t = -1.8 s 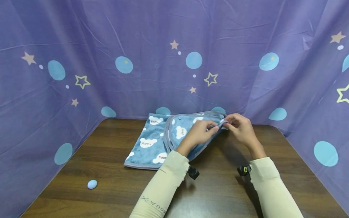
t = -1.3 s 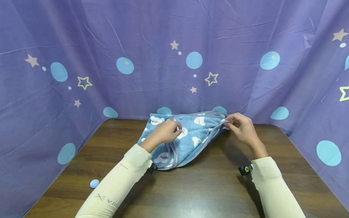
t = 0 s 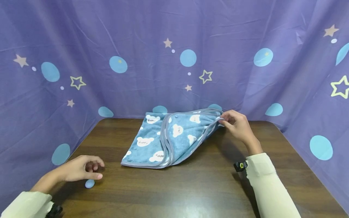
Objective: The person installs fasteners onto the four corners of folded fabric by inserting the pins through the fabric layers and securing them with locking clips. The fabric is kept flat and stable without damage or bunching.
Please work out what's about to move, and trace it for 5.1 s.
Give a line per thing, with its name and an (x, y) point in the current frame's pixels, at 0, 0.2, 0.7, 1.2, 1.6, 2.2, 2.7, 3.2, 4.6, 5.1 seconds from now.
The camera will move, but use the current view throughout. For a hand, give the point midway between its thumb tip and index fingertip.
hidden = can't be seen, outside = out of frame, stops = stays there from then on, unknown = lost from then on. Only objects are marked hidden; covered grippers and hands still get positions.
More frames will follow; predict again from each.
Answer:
light blue oval fastener cap: (90, 183) (91, 182) (92, 178) (95, 169) (101, 157) (124, 128) (152, 118) (179, 116) (210, 114) (209, 115)
left hand: (98, 171) (92, 178) (90, 181) (96, 171) (100, 159) (123, 129) (150, 119) (177, 116) (206, 115) (206, 115)
right hand: (217, 120) (216, 120) (216, 121) (216, 121) (216, 121) (215, 122) (215, 122) (212, 122) (210, 122) (209, 122)

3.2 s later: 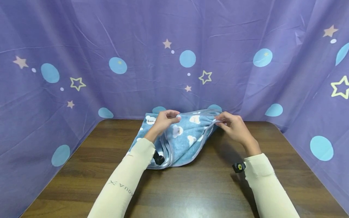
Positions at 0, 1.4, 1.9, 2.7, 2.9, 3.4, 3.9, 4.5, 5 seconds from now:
blue bear-print blanket: (171, 138) (169, 139) (169, 139) (169, 139) (169, 139) (169, 138) (170, 138) (177, 139) (180, 139)
light blue oval fastener cap: (179, 116) (209, 115) (209, 116) (211, 118) (211, 119) (211, 121) hidden hidden hidden
left hand: (177, 116) (206, 115) (206, 116) (206, 118) (207, 119) (206, 120) (197, 123) (161, 127) (146, 136)
right hand: (212, 122) (209, 123) (209, 123) (210, 122) (211, 122) (208, 121) (210, 124) (216, 133) (226, 148)

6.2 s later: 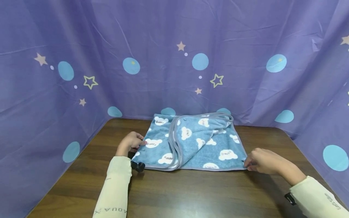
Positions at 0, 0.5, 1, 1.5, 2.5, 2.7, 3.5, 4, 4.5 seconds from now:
right hand: (244, 170) (231, 155) (202, 135) (175, 124) (170, 126) (172, 124) (180, 121) (201, 128) (227, 140)

